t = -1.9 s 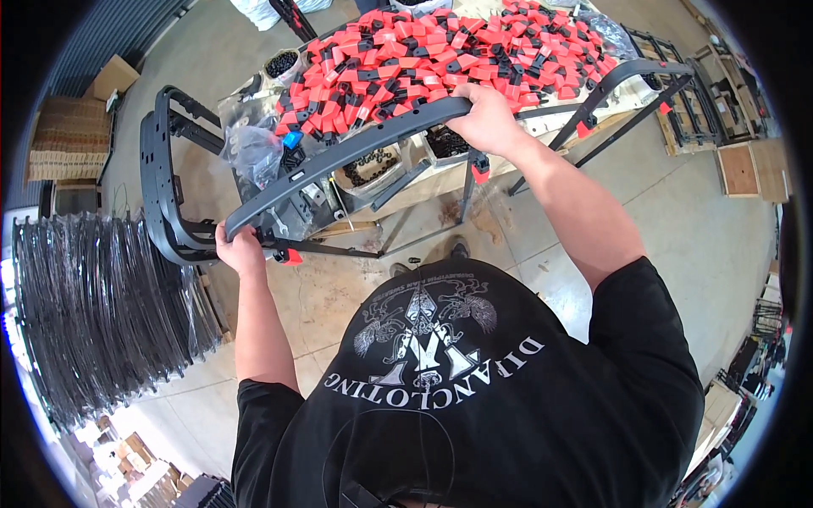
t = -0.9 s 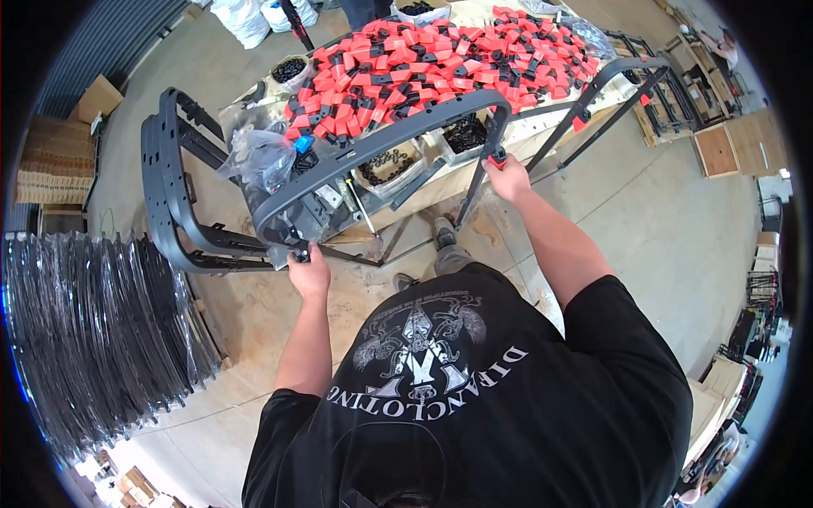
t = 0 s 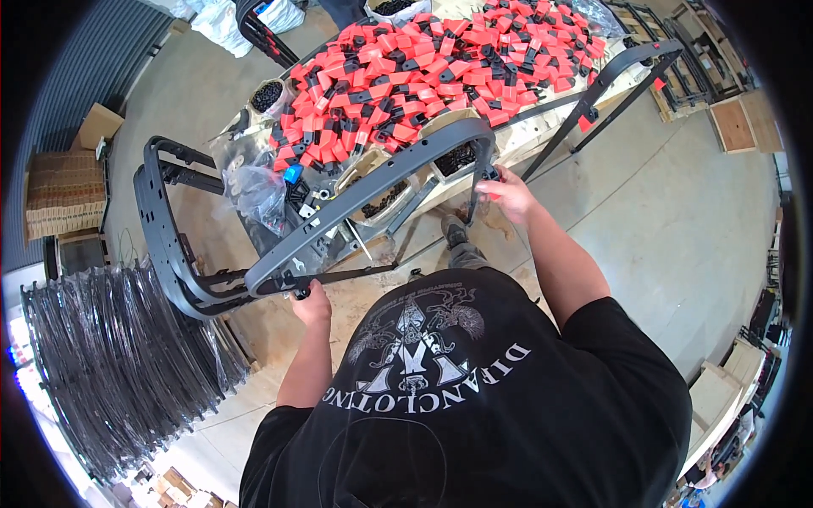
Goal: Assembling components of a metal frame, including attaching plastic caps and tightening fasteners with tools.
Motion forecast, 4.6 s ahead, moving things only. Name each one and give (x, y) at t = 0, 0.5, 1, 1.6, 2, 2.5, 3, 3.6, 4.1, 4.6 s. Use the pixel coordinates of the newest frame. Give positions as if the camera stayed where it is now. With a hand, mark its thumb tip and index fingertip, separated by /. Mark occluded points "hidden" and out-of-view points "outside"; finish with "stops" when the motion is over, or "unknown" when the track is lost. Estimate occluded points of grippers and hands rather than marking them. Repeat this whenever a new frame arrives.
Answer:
black metal frame with red latches: (368, 185) (370, 194) (368, 200) (374, 202) (372, 192) (369, 196) (334, 221) (336, 225) stops
left hand: (313, 281)/(304, 283) (313, 280)/(305, 283) (317, 281)/(307, 284) (315, 281)/(306, 283) (315, 283)/(304, 287) (314, 282)/(303, 286) (316, 278)/(308, 285) (326, 289)/(317, 291) (324, 289)/(320, 290) (330, 293)/(325, 301)
right hand: (479, 182)/(481, 176) (489, 174)/(493, 190) (486, 172)/(498, 185) (476, 178)/(493, 170) (474, 191)/(481, 179) (471, 183)/(488, 174) (261, 213)/(265, 187) (276, 219)/(277, 204) (275, 228)/(279, 215) (288, 226)/(293, 215)

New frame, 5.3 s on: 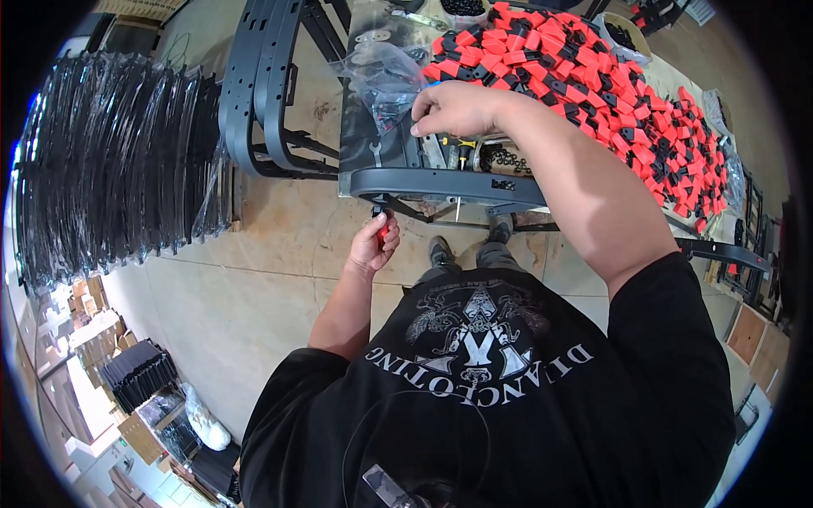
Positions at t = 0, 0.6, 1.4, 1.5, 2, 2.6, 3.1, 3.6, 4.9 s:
black metal frame with red latches: (473, 185) (510, 170) (517, 160) stops
metal locking pliers: (451, 152) hidden hidden hidden (440, 186) (430, 248) (425, 231) (434, 252) (446, 250)
yellow and black T-handle wrench: (465, 154) (457, 166) (450, 177) (443, 184) (435, 207) (392, 230) (362, 204) stops
left hand: (378, 216)/(391, 216) (389, 209)/(390, 215) (364, 291)/(368, 296) (377, 301)/(381, 306) (394, 291)/(395, 293) (374, 244)/(385, 227) (354, 202)/(355, 202) stops
right hand: (416, 134)/(423, 127) (428, 240)/(433, 227) (448, 179)/(462, 178) (441, 181)/(449, 180) (428, 207)/(435, 214) (441, 273)/(441, 261) (411, 254)/(411, 257) (433, 262)/(423, 251) (428, 272)/(441, 237)

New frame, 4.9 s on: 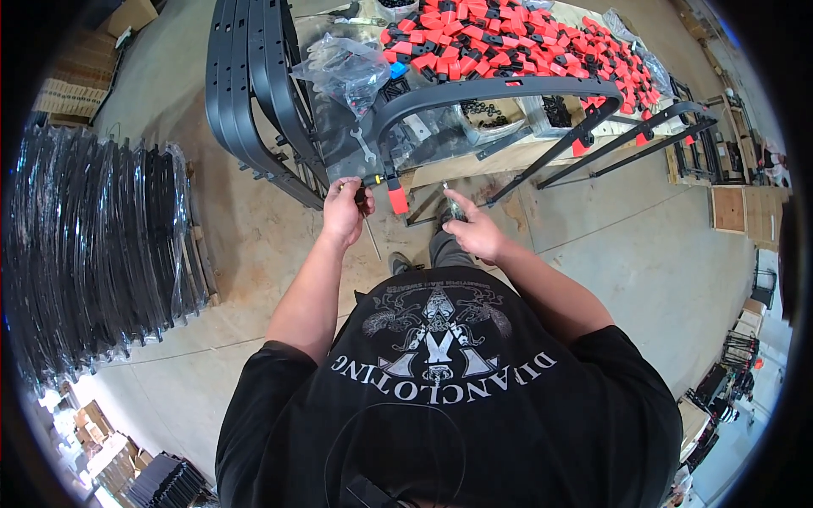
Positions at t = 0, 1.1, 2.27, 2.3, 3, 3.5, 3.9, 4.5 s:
black metal frame with red latches: (495, 88) (495, 88) (495, 88) (495, 88) (495, 88) (495, 88) (495, 88) (450, 109)
metal locking pliers: (453, 207) (410, 192) (404, 193) (404, 193) (498, 205) (516, 176) (468, 155) (430, 7)
yellow and black T-handle wrench: (361, 188) (359, 183) (359, 181) (358, 181) (358, 182) (332, 209) (489, 135) outside
left hand: (357, 180)/(357, 181) (361, 177)/(355, 179) (358, 171)/(356, 180) (358, 170)/(357, 181) (360, 171)/(358, 181) (343, 199)/(335, 199) (493, 142)/(489, 132) (382, 183)/(379, 194)
right hand: (448, 227)/(447, 191) (396, 203)/(401, 213) (406, 220)/(409, 198) (406, 220)/(410, 196) (480, 215)/(481, 218) (507, 181)/(500, 185) (495, 176)/(477, 168) outside

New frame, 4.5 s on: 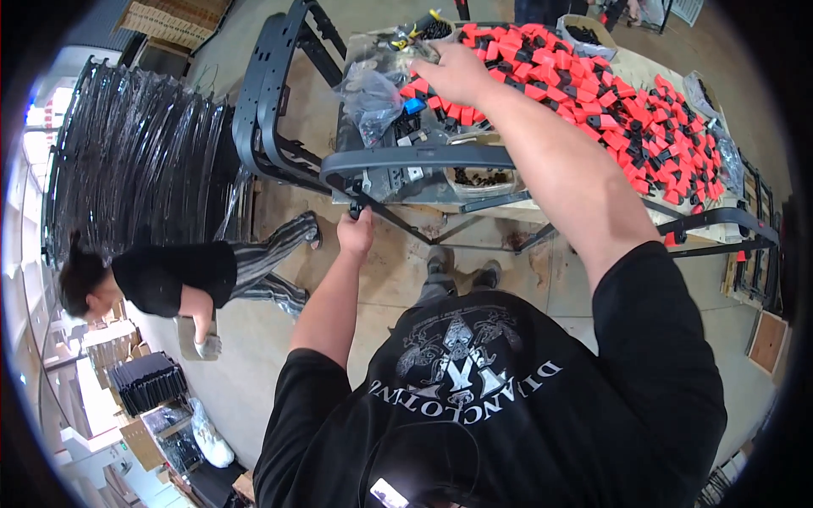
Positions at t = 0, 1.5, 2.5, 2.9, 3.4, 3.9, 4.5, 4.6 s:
black metal frame with red latches: (451, 155) (438, 173) (474, 150) (479, 151) (487, 151) (487, 167) (465, 170) (449, 170)
metal locking pliers: (426, 52) (430, 64) (452, 210) (443, 190) (432, 166) (422, 145) stops
yellow and black T-handle wrench: (415, 33) (424, 53) (448, 200) (445, 183) (443, 162) (440, 142) stops
left hand: (368, 210)/(365, 218) (368, 246)/(359, 236) (383, 134)/(368, 143) (379, 134)/(364, 142) (376, 133)/(361, 141) (378, 142)/(363, 150) (377, 143)/(368, 152) (377, 146)/(371, 152)
right hand: (407, 56)/(415, 47) (422, 85)/(438, 82) (454, 225)/(460, 222) (408, 191)/(428, 172) (568, 223)/(569, 220) (542, 156)/(561, 167) (507, 118)/(530, 119) (478, 79)/(501, 80)

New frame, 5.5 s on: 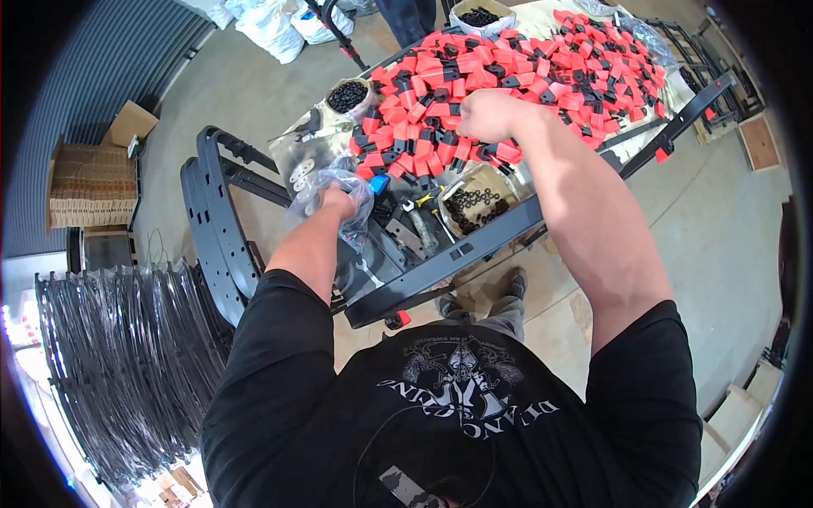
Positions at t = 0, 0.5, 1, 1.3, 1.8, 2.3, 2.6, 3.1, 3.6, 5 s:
black metal frame with red latches: (470, 250) (470, 250) (470, 250) (470, 250) (470, 250) (470, 250) (470, 250) (470, 250) (470, 250) (512, 232)
small red and black plastic clip: hidden hidden (358, 226) (438, 256) (459, 244) (458, 243) (457, 243) (459, 243) hidden hidden
left hand: (359, 194)/(340, 187) (346, 196)/(336, 187) (365, 245)/(360, 235) (436, 271)/(426, 261) (453, 265)/(451, 236) (457, 255)/(451, 237) (458, 258)/(452, 239) (454, 264)/(447, 231) (490, 205)/(462, 166) (466, 261)/(434, 274)
right hand: (467, 132)/(476, 126) (462, 145)/(468, 140) (444, 162)/(447, 152) (439, 163)/(441, 152) (445, 162)/(449, 151) (448, 159)/(449, 146) (448, 160)/(451, 147) (447, 161)/(448, 147) (444, 158)/(447, 146) (444, 181)/(448, 169)

